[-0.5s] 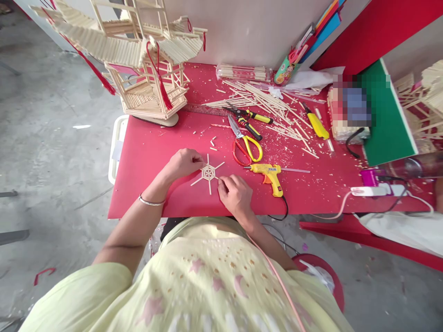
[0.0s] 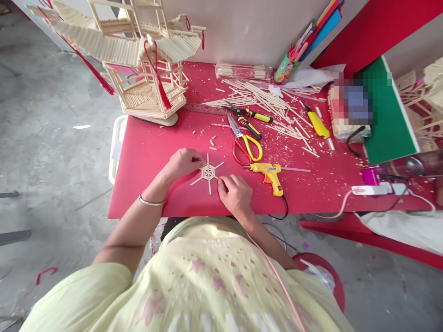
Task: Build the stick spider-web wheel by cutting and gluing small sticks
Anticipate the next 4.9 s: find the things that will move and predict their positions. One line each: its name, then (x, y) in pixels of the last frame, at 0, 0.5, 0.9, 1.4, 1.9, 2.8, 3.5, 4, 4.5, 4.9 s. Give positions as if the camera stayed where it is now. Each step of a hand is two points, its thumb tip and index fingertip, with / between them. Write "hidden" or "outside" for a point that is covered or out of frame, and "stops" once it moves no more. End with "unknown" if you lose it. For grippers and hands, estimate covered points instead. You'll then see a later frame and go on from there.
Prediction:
scissors with red and yellow handles: (244, 141) (244, 141) (244, 141) (235, 130) (222, 144) (203, 153) stops
short wooden stick piece: (205, 163) (205, 160) (200, 149) (193, 138) (190, 134) (189, 142) stops
left hand: (202, 164)/(200, 167) (206, 159)/(203, 162) (202, 147)/(198, 153) (195, 139)/(195, 140) (193, 137)/(192, 136) (192, 141)/(196, 143) (196, 140)/(198, 143) stops
right hand: (221, 181)/(219, 179) (222, 180)/(219, 178) (238, 159)/(237, 153) (235, 142)/(243, 125) (211, 160)/(224, 132) (197, 166)/(209, 146) stops

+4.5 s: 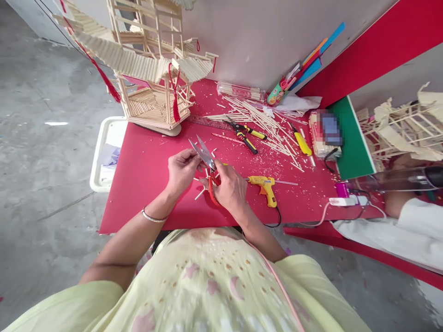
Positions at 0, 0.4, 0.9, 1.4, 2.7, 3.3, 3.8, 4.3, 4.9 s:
scissors with red and yellow handles: (211, 168) (211, 169) (224, 166) (223, 168) (215, 170) stops
left hand: (205, 155)/(205, 158) (205, 155)/(204, 158) (203, 150)/(200, 151) (196, 142)/(202, 151) (207, 157)/(204, 154) stops
right hand: (204, 178)/(215, 159) (205, 177)/(214, 161) (216, 168)/(222, 159) (215, 173)/(222, 163) (208, 179)/(218, 162) (206, 177)/(215, 162) (208, 177)/(215, 166) (205, 177)/(215, 161) (208, 175)/(214, 166)

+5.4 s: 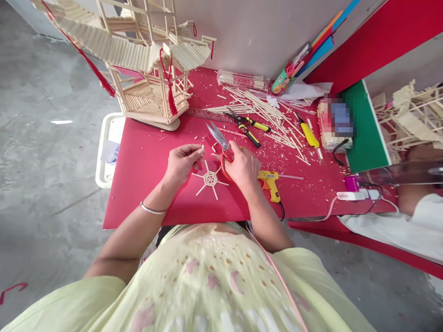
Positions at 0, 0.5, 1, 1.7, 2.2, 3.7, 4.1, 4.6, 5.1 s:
scissors with red and yellow handles: (225, 148) (235, 140) (235, 140) (235, 140) (230, 139) (218, 164) (221, 167) (227, 167) (222, 166)
short wooden stick piece: (203, 148) (206, 171) (206, 172) (205, 172) (213, 147) (208, 152) (212, 152) (216, 148) (207, 149)
left hand: (206, 150)/(203, 149) (207, 171)/(206, 172) (207, 173)/(206, 174) (206, 171)/(204, 172) (216, 150)/(212, 147) (212, 149)/(211, 150) (215, 151)/(215, 148) (217, 150)/(215, 147) (208, 149)/(205, 148)
right hand: (221, 155)/(230, 141) (226, 177)/(222, 175) (227, 185)/(219, 182) (225, 186)/(219, 183) (237, 151)/(236, 133) (215, 170)/(220, 157) (222, 172)/(221, 162) (226, 170)/(225, 161) (219, 172)/(220, 155)

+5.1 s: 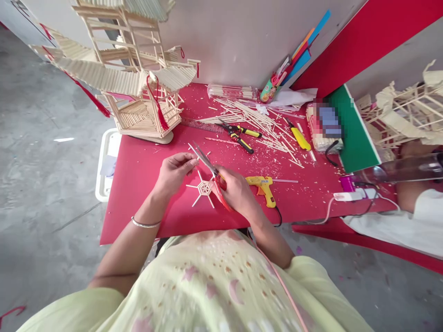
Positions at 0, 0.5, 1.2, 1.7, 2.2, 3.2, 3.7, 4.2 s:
scissors with red and yellow handles: (215, 174) (214, 177) (224, 147) stops
yellow hot glue gun: (262, 185) (262, 185) (262, 185) (262, 185) (262, 185) (262, 182) (226, 174) (229, 161)
short wooden stick piece: (198, 160) (197, 164) (199, 181) (199, 182) (199, 182) (197, 174) (196, 174) (194, 170)
left hand: (199, 160)/(197, 159) (199, 165)/(197, 165) (195, 180)/(196, 183) (198, 181)/(197, 183) (199, 181)/(198, 182) (198, 176)/(196, 176) (197, 177)/(197, 175) (195, 173)/(194, 172)
right hand: (212, 181)/(212, 165) (215, 185)/(213, 171) (218, 180)/(214, 176) (219, 195)/(212, 189) (220, 195)/(212, 189) (266, 193)/(267, 188) (227, 191)/(233, 173) (224, 172)/(236, 162)

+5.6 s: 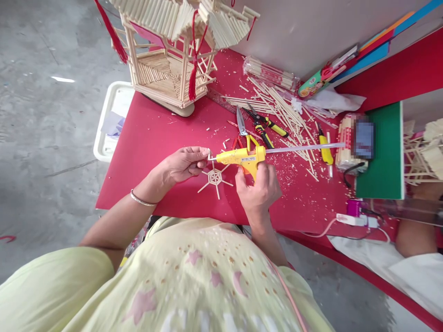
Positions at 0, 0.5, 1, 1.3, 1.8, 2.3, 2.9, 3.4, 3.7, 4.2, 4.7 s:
short wooden stick piece: (209, 155) (209, 155) (209, 154) (209, 154) (209, 154) (210, 156) (213, 160) (212, 159) (211, 165) stops
left hand: (211, 155)/(207, 156) (210, 154)/(207, 154) (210, 154)/(206, 154) (210, 154)/(207, 155) (209, 155)/(205, 154) (210, 158)/(207, 156) (213, 162)/(210, 161) (212, 161)/(210, 161) (214, 165)/(211, 163) (212, 169)/(212, 167) (208, 168)/(212, 168)

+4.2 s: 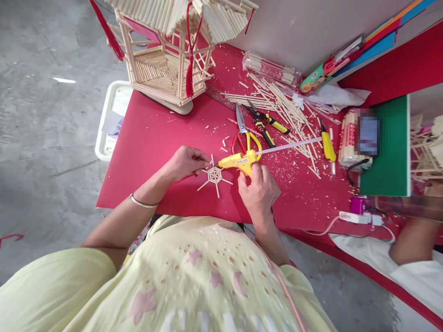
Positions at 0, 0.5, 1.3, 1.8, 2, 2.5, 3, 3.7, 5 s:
yellow hot glue gun: (244, 162) (243, 163) (266, 176) stops
right hand: (246, 173)/(252, 164) (245, 174)/(251, 165) (260, 181)/(271, 179) (220, 194)/(222, 189) (219, 191)/(219, 187) stops

